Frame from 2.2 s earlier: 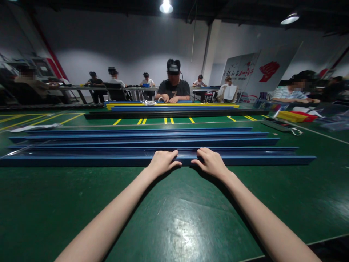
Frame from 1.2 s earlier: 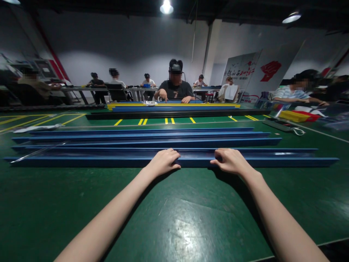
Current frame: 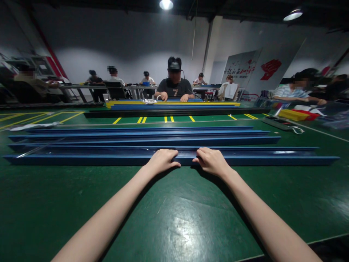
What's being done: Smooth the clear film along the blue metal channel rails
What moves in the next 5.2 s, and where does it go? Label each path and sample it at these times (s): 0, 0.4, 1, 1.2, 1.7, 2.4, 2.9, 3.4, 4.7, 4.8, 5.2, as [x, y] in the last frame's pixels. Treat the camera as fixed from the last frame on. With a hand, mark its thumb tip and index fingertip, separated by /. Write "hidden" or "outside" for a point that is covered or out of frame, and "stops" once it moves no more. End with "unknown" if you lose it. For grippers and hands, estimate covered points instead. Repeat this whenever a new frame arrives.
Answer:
long blue metal channel rail with clear film: [170, 156] [177, 155] [193, 156] [194, 156] [193, 156] [193, 156] [197, 156] [211, 155] [218, 155] stops
right hand: [194, 158]/[199, 159] [203, 157]/[209, 160] [212, 157]/[218, 160] [208, 159]/[212, 159] [194, 160]/[199, 159] [195, 159]/[200, 160] [199, 158]/[204, 160] [211, 157]/[218, 160] [202, 158]/[208, 159] stops

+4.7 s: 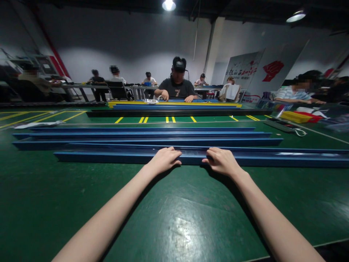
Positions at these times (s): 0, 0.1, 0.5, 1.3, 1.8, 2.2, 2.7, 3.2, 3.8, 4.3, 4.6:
long blue metal channel rail with clear film: [219, 156] [218, 157] [218, 157] [219, 156] [219, 157] [220, 157] [220, 157] [237, 157] [236, 157] [237, 156] [245, 157]
right hand: [204, 159]/[210, 160] [203, 159]/[210, 160] [204, 159]/[209, 160] [203, 159]/[208, 159] [198, 162]/[197, 155] [194, 161]/[196, 158] [196, 159]/[199, 159] [211, 159]/[215, 160] [195, 160]/[200, 158] [199, 160]/[205, 159] [205, 159]/[210, 161]

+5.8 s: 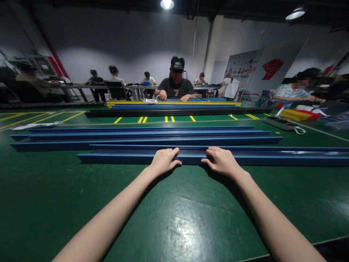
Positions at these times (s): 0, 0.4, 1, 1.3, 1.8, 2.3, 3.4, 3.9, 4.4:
long blue metal channel rail with clear film: [242, 156] [242, 156] [247, 156] [255, 157] [252, 156] [244, 156] [248, 158] [258, 157] [266, 157]
left hand: [181, 163]/[177, 156] [181, 163]/[177, 157] [182, 162]/[179, 158] [183, 161]/[178, 158] [184, 160]/[177, 158] [184, 160]/[177, 159] [174, 164]/[171, 163] [168, 165]/[169, 160] [163, 164]/[162, 161]
right hand: [203, 159]/[209, 160] [193, 160]/[196, 158] [200, 158]/[202, 159] [207, 158]/[209, 159] [202, 160]/[204, 159] [197, 159]/[201, 159] [203, 162]/[206, 163] [192, 165]/[189, 157] [189, 163]/[189, 160]

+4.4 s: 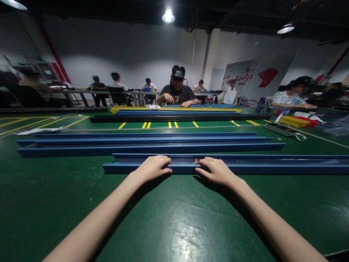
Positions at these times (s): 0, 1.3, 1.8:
left hand: [171, 170]/[170, 167] [166, 173]/[158, 169] [148, 174]/[144, 169]
right hand: [197, 170]/[196, 166] [177, 170]/[181, 170] [177, 170]/[181, 172]

